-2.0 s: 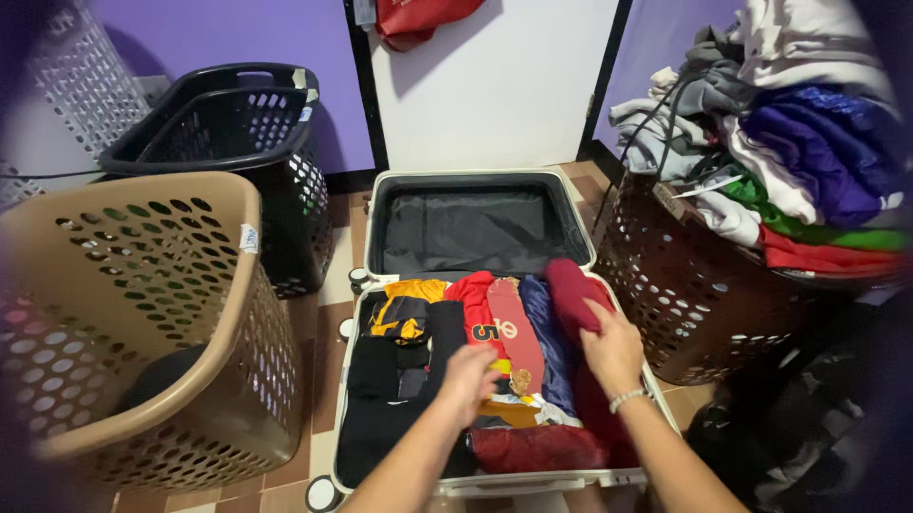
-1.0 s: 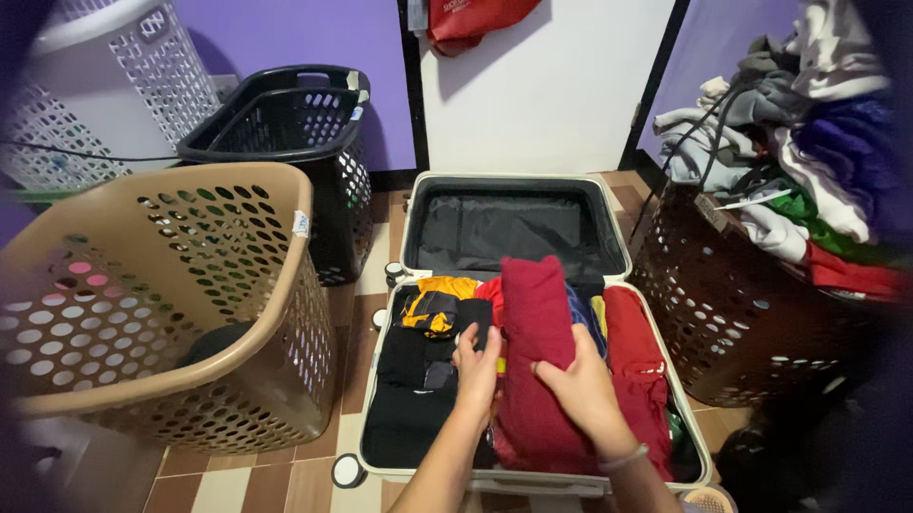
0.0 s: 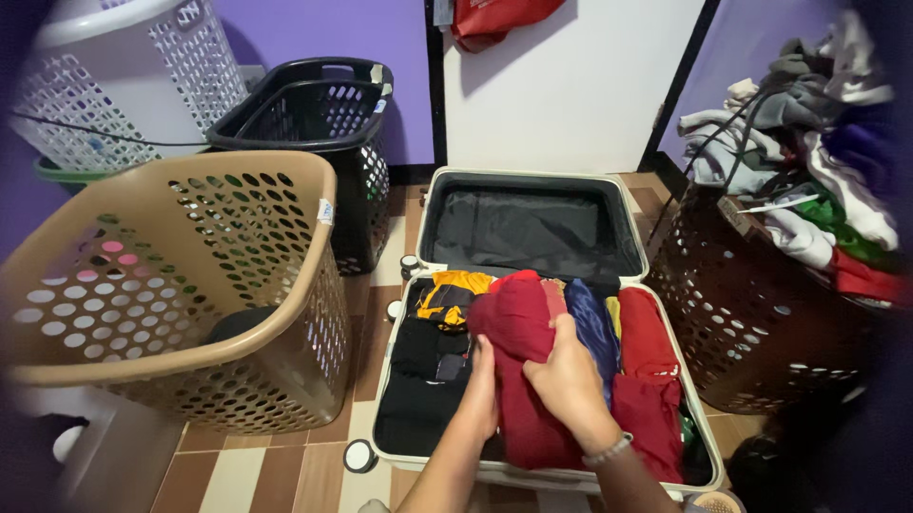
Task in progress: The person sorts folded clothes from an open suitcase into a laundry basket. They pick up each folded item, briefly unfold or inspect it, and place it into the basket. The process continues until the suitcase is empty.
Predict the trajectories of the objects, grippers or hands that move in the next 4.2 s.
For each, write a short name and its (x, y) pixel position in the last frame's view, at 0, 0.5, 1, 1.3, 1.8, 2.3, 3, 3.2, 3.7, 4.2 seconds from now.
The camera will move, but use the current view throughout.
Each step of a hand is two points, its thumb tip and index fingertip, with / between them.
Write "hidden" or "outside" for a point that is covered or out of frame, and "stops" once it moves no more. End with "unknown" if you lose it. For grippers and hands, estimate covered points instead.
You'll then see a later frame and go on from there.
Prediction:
plain maroon shirt: (525, 363) (521, 325) (497, 350) (510, 292) (476, 305) (152, 145) (271, 305) stops
black shirt with green print: (485, 327) (485, 327) (485, 327) (485, 327) (485, 327) (485, 327) (485, 327) (485, 327) (487, 338) (461, 370)
left hand: (481, 338)/(493, 336) (499, 318)/(508, 301) (464, 302)/(472, 290) (443, 288)/(431, 234) (406, 200)/(399, 223) (95, 103)/(130, 40) (191, 261)/(197, 242) (225, 224)/(226, 186) (465, 343)/(475, 330) (466, 337)/(472, 347)
right hand: (530, 364)/(554, 326) (578, 264)/(628, 207) (580, 315)/(575, 291) (573, 312)/(567, 263) (470, 255)/(471, 241) (415, 272)/(411, 207) (535, 347)/(531, 323) (561, 376)/(560, 366) (490, 384)/(510, 377) (474, 380)/(481, 370)

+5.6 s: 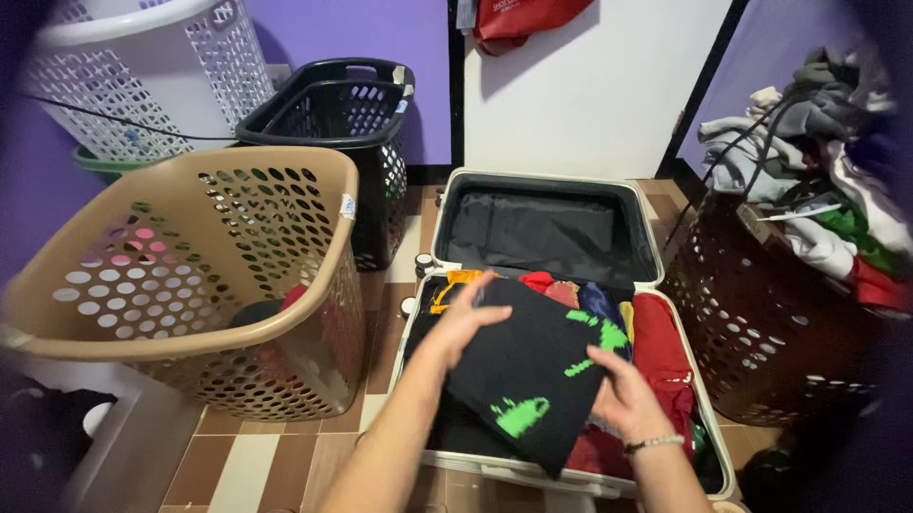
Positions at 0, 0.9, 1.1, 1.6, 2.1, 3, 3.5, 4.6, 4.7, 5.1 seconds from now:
black shirt with green print: (531, 368) (440, 289) (347, 239) (246, 309) stops
maroon shirt with gold lettering: (676, 413) hidden hidden hidden hidden (658, 413) (621, 351) (528, 334) (520, 322) (543, 284)
left hand: (507, 315)/(493, 275) (370, 240)/(377, 199) (250, 191)/(247, 153) (164, 240)/(154, 202) (434, 288)/(442, 273) (540, 448)/(536, 423) (553, 362)/(561, 356) (537, 271)/(544, 265) (523, 263)/(530, 252) (558, 277)/(579, 252)
right hand: (594, 350)/(573, 341) (521, 319)/(517, 276) (451, 230)/(455, 175) (346, 231)/(334, 205) (565, 378)/(569, 370) (644, 434)/(677, 410) (640, 356)/(632, 325) (576, 370)/(555, 354) (572, 373)/(555, 353) (563, 361)/(519, 368)

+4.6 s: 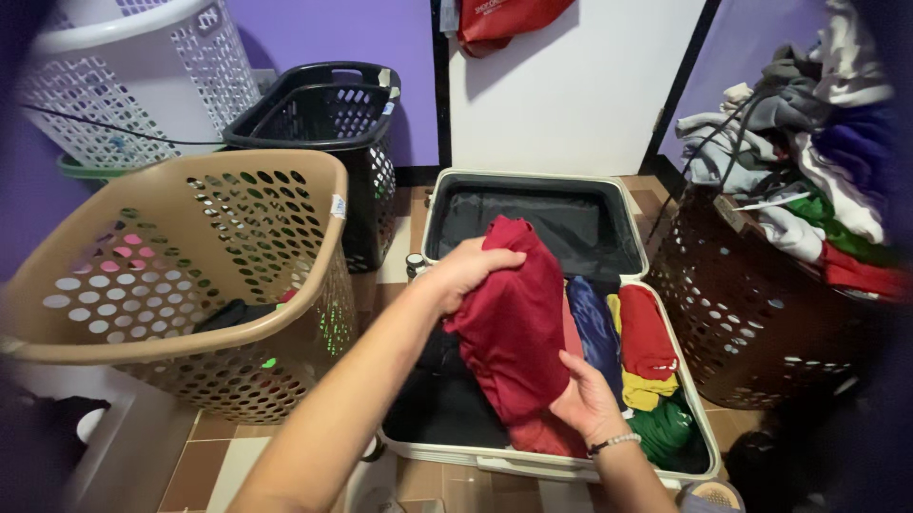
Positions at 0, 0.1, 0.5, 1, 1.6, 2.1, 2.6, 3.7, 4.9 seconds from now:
maroon shirt with gold lettering: (514, 321) (506, 310) (529, 270) (504, 376) (565, 275) (505, 215) (238, 232) (226, 308) (226, 308)
bright red shirt with white lettering: (645, 331) (645, 331) (645, 331) (645, 331) (645, 331) (645, 331) (645, 331) (645, 331) (538, 357)
left hand: (520, 258)/(526, 252) (506, 251)/(513, 240) (538, 261)/(558, 237) (428, 339)/(466, 352) (475, 305)/(499, 313) (392, 215)/(407, 206) (105, 219)/(122, 180) (558, 416)/(555, 400) (513, 328)/(535, 328)
right hand: (562, 355)/(541, 340) (557, 357)/(542, 339) (549, 347)/(507, 355) (552, 357)/(537, 306) (569, 234)/(528, 206) (554, 173)/(522, 130) (284, 191)/(257, 166) (641, 390)/(653, 380) (575, 347)/(567, 332)

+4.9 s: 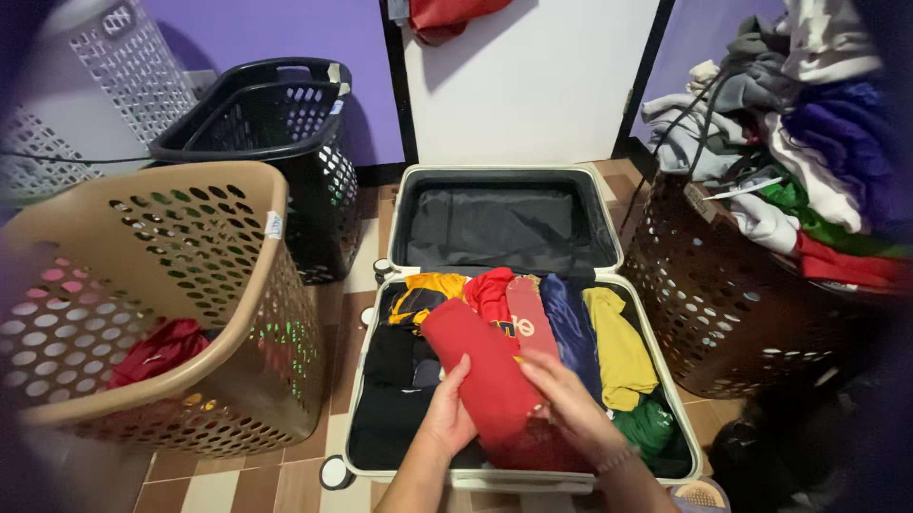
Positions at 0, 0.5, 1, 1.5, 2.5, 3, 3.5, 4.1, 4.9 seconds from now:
bright red shirt with white lettering: (492, 385) (457, 365) (462, 382) (454, 398) (398, 331) (10, 256) (130, 366) stops
black shirt with small blue-white logo: (391, 427) (391, 427) (391, 427) (391, 427) (391, 427) (391, 427) (391, 427) (409, 434) (487, 376)
left hand: (462, 358)/(489, 353) (452, 353)/(450, 348) (414, 362)/(432, 339) (423, 367)/(429, 338) (338, 261)/(309, 218) outside (88, 250)/(67, 205) (433, 456)/(440, 389) (464, 334)/(462, 319)
right hand: (527, 376)/(521, 357) (484, 405)/(485, 365) (504, 354)/(518, 349) (441, 402)/(447, 366) (510, 400)/(493, 377) (206, 237)/(173, 215) (424, 316)/(416, 296) (541, 468)/(537, 447) (497, 364)/(499, 353)

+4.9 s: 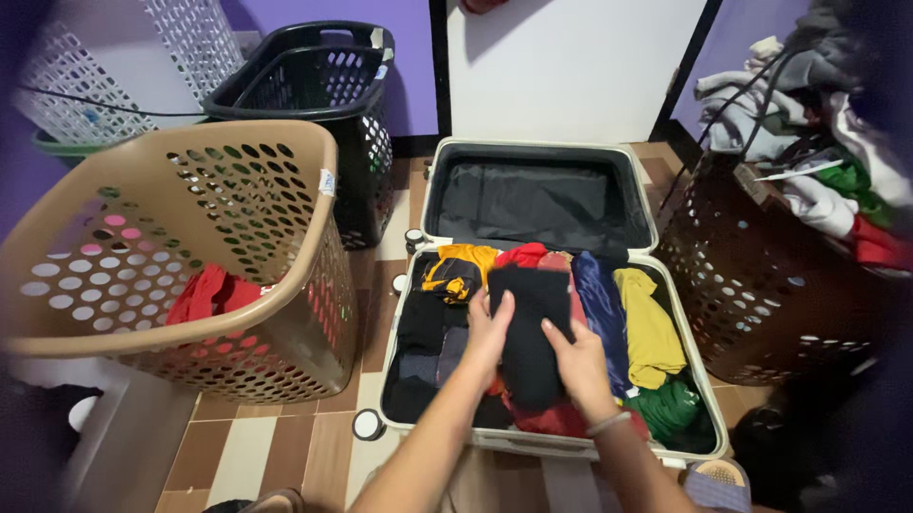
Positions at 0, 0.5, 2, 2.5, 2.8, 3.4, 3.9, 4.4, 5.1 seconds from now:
black shirt with small blue-white logo: (531, 335) (529, 346) (559, 261) (373, 220) (215, 224) (197, 291) stops
black shirt with yellow graphic: (417, 402) (417, 402) (417, 402) (417, 402) (417, 402) (417, 402) (462, 402) (498, 336) (508, 373)
left hand: (512, 291)/(507, 278) (468, 328)/(514, 321) (455, 307)/(505, 311) (239, 171)/(192, 77) (67, 191)/(68, 152) (422, 262)/(432, 248) (473, 414)/(476, 390) (475, 304)/(483, 293) (479, 339)/(503, 340)
right hand: (541, 324)/(542, 315) (509, 365)/(500, 340) (629, 221)/(603, 223) (464, 203)/(461, 131) (266, 181)/(261, 141) (543, 389)/(542, 378) (555, 423)/(549, 392) (509, 346)/(519, 312) (557, 348)/(553, 340)

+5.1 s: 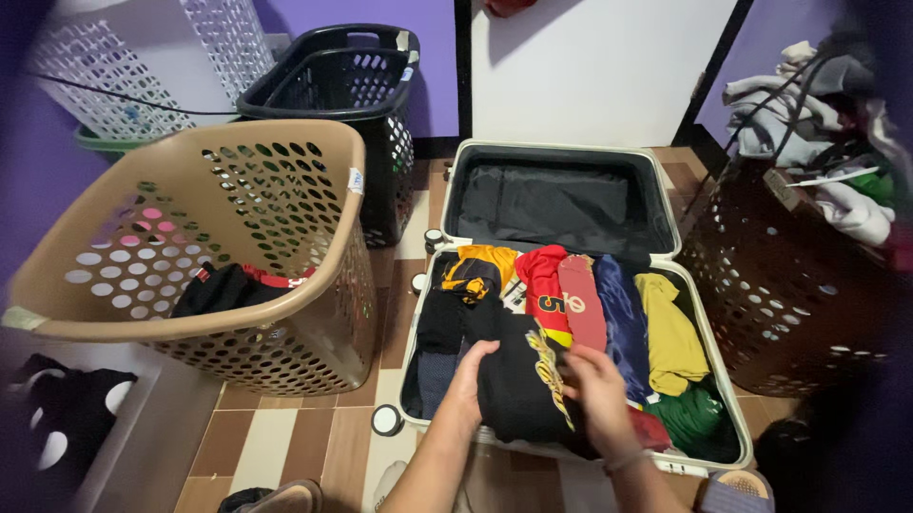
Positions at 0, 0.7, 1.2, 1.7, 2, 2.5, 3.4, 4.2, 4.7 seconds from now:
black shirt with yellow graphic: (522, 378) (560, 296) (328, 161) (221, 290) stops
faded red patterned shirt: (642, 427) (642, 427) (642, 427) (642, 427) (642, 427) (574, 416) (544, 313) (504, 332) (522, 365)
left hand: (494, 343)/(518, 344) (497, 285)/(521, 286) (202, 142)/(216, 89) (180, 245)/(194, 214) (386, 215)/(402, 199) (533, 422)/(549, 388) (519, 322)/(560, 319) (493, 343)/(511, 324) (483, 320)/(505, 302)
right hand: (573, 354)/(569, 345) (612, 257)/(608, 216) (415, 152)/(394, 100) (418, 258)/(410, 230) (584, 390)/(576, 377) (599, 441)/(594, 397) (550, 351)/(563, 334) (501, 385)/(506, 358) (512, 369)/(502, 336)

